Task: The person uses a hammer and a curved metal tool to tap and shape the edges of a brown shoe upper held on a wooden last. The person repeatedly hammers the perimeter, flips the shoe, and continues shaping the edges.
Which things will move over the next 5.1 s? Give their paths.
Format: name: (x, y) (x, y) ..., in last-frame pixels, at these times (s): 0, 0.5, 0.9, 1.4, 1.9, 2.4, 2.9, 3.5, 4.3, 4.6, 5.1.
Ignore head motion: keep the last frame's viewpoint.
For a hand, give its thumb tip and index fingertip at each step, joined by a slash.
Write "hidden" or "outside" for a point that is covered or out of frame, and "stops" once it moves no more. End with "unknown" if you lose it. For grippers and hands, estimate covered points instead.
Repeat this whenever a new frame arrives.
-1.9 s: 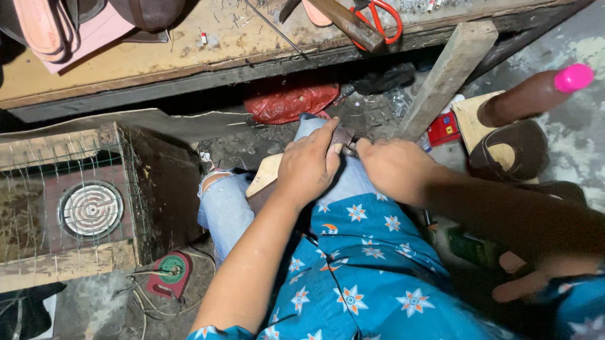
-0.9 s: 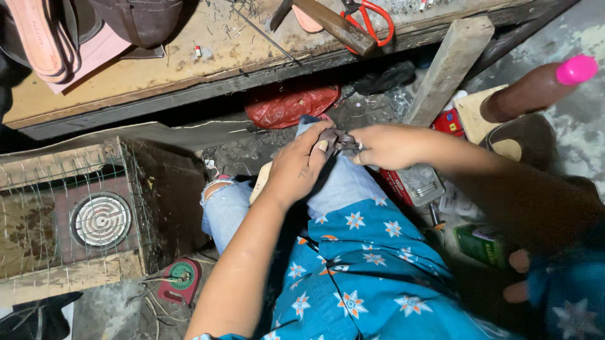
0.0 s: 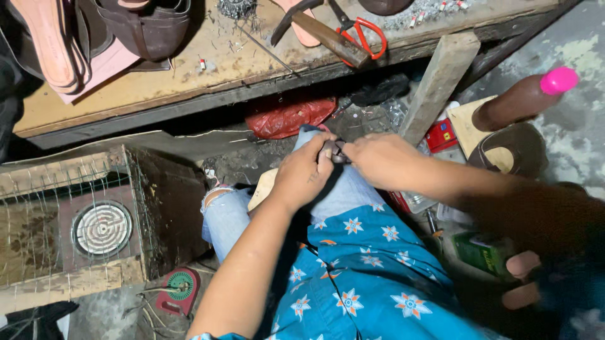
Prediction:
brown shoe upper on wooden last: (279, 183) (278, 184) (274, 188) (273, 191) (283, 183) (285, 179) (286, 179) (301, 164) (291, 178) (279, 174) (288, 179)
metal lasting pincers: (342, 153) (345, 148) (353, 161) (364, 162) (357, 160) (340, 164) (368, 173) (351, 205) (368, 233) stops
wooden-handled hammer: (323, 34) (323, 34) (323, 34) (323, 34) (323, 34) (323, 34) (323, 34) (323, 34) outside (298, 55) (224, 77)
left hand: (327, 155)/(332, 135) (332, 147)/(335, 133) (340, 164)/(341, 142) (340, 165)/(339, 139) (330, 157)/(330, 134) (322, 152)/(325, 135) (324, 161)/(330, 138) (323, 141)/(318, 132) (282, 145)/(268, 106) (221, 105)/(272, 112) (237, 107)/(280, 118)
right hand: (356, 164)/(355, 154) (358, 162)/(360, 158) (368, 171)/(371, 165) (366, 181)/(368, 167) (354, 184)/(350, 166) (344, 180)/(354, 168) (349, 191)/(361, 191) (350, 229)/(366, 211) (334, 29)/outside (334, 107)/(327, 87) (320, 128)/(300, 82)

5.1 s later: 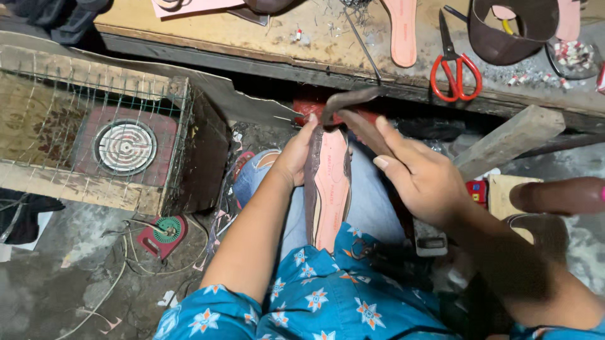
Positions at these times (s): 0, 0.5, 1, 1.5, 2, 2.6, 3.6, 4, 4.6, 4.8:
brown shoe upper on wooden last: (329, 187) (328, 189) (326, 191) (288, 150) (236, 138) (232, 159) (246, 173) (239, 153) (278, 154) (294, 157)
metal lasting pincers: (378, 257) (378, 257) (378, 257) (378, 257) (361, 230) (272, 211) (295, 206) (275, 173) (303, 169) (319, 170)
wooden-handled hammer: (364, 130) (369, 152) (356, 159) (425, 53) (409, 35) stops
left hand: (313, 114)/(343, 137) (315, 122)/(338, 134) (310, 123)/(340, 134) (280, 137)/(274, 106) (227, 109)/(211, 94) (226, 149)/(216, 130) (251, 177)/(248, 151) (245, 147)/(225, 122) (278, 164)/(274, 125) (294, 174)/(294, 132)
right hand: (383, 167)/(384, 129) (367, 176)/(370, 137) (369, 180)/(378, 163) (428, 74)/(442, 48) (353, 248)/(354, 214) (264, 224)/(251, 213) (302, 203)/(278, 205) (266, 177)/(264, 175) (306, 185)/(296, 160) (326, 186)/(321, 157)

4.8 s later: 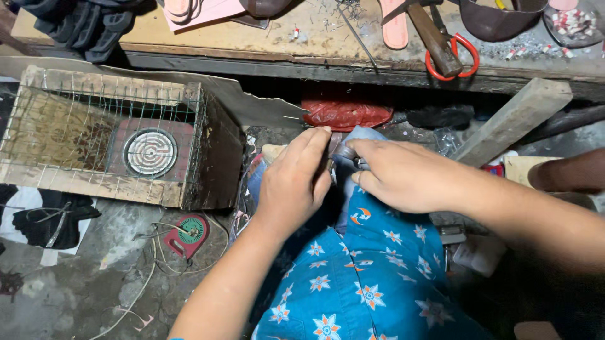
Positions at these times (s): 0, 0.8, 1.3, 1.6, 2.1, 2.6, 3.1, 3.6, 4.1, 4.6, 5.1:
brown shoe upper on wooden last: (326, 153) (327, 134) (312, 140) (282, 127) (295, 142) (274, 145) (294, 155) (271, 137) (279, 154) (297, 158) (283, 146)
metal lasting pincers: (352, 162) (347, 131) (329, 133) (298, 120) (310, 155) (292, 173) (319, 174) (281, 151) (290, 191) (317, 185) (295, 172)
left hand: (326, 169)/(326, 129) (326, 152)/(326, 111) (315, 149)/(312, 116) (292, 136)/(282, 101) (292, 142)/(294, 118) (275, 140)/(276, 124) (294, 161)/(289, 140) (266, 136)/(266, 110) (266, 145)/(269, 130) (295, 169)/(293, 140) (278, 148)/(279, 123)
right hand: (357, 179)/(350, 153) (355, 160)/(361, 126) (333, 151)/(341, 140) (304, 145)/(310, 129) (323, 197)/(325, 172) (294, 198)/(289, 184) (322, 197)/(312, 181) (290, 171)/(300, 158) (294, 208)/(298, 210) (324, 206)/(316, 203) (304, 200)/(310, 181)

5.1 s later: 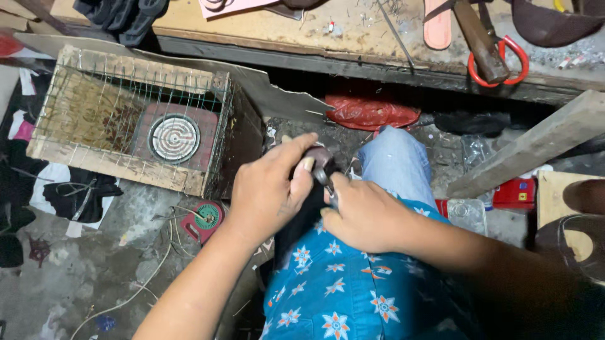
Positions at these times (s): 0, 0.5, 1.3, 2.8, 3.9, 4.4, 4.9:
brown shoe upper on wooden last: (315, 159) (312, 166) (330, 174) (316, 164) (309, 173) (305, 172) (301, 174)
metal lasting pincers: (329, 191) (329, 207) (353, 205) (340, 192) (344, 221) (315, 216) (317, 219)
left hand: (310, 160)/(313, 135) (299, 160)/(303, 145) (330, 190)/(327, 168) (315, 180)/(312, 155) (307, 189)/(301, 170) (306, 190)/(303, 171) (288, 174)/(285, 160)
right hand: (327, 207)/(334, 188) (317, 214)/(311, 216) (350, 223)/(349, 214) (335, 208)/(336, 202) (337, 231)/(324, 234) (312, 229)/(320, 203) (309, 225)/(288, 226)

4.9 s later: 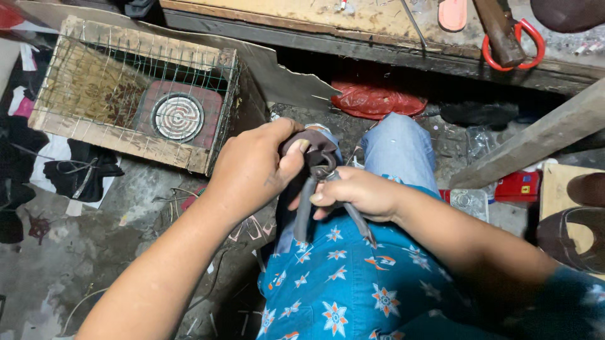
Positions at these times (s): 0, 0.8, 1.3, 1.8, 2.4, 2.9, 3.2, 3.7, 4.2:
brown shoe upper on wooden last: (314, 147) (334, 157) (343, 165) (340, 161) (336, 158) (338, 158) (337, 156) stops
metal lasting pincers: (326, 194) (338, 208) (357, 212) (338, 198) (329, 181) (346, 203) (323, 178) (326, 196) (325, 180)
left hand: (302, 146)/(299, 134) (312, 155)/(313, 135) (325, 173)/(322, 158) (313, 166)/(317, 146) (318, 164)/(315, 147) (312, 171)/(306, 152) (314, 162)/(299, 157) (308, 155)/(292, 152) (314, 157)/(290, 154)
right hand: (318, 198)/(298, 201) (328, 208)/(316, 194) (337, 207)/(336, 198) (337, 207)/(350, 190) (330, 194)/(341, 185) (327, 196)/(327, 193) (319, 193)/(325, 182) (317, 189)/(305, 185) (318, 186)/(319, 177)

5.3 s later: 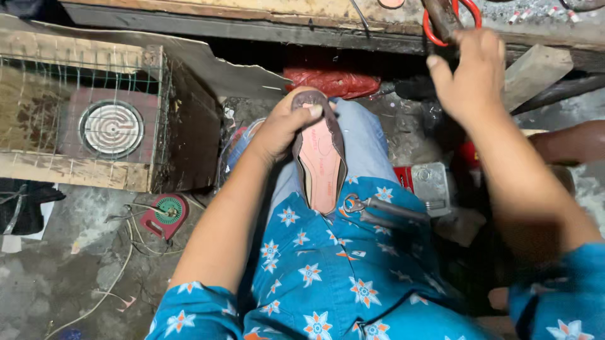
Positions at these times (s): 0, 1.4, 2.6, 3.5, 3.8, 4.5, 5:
brown shoe upper on wooden last: (319, 154) (321, 147) (315, 148) (317, 153) (319, 155) (328, 144) (325, 145)
wooden-handled hammer: (442, 19) (388, 110) (460, 161) (426, 156) (479, 146) (557, 130) (407, 141)
left hand: (316, 111)/(324, 101) (311, 70)/(330, 92) (322, 147)/(325, 143) (327, 149)/(328, 148) (331, 154)/(331, 150) (333, 152)/(325, 115) (332, 149)/(327, 114)
right hand: (438, 66)/(456, 43) (387, 147)/(395, 143) (438, 188)/(434, 190) (411, 176)/(429, 170) (441, 161)/(435, 170) (485, 159)/(479, 143) (394, 167)/(401, 151)

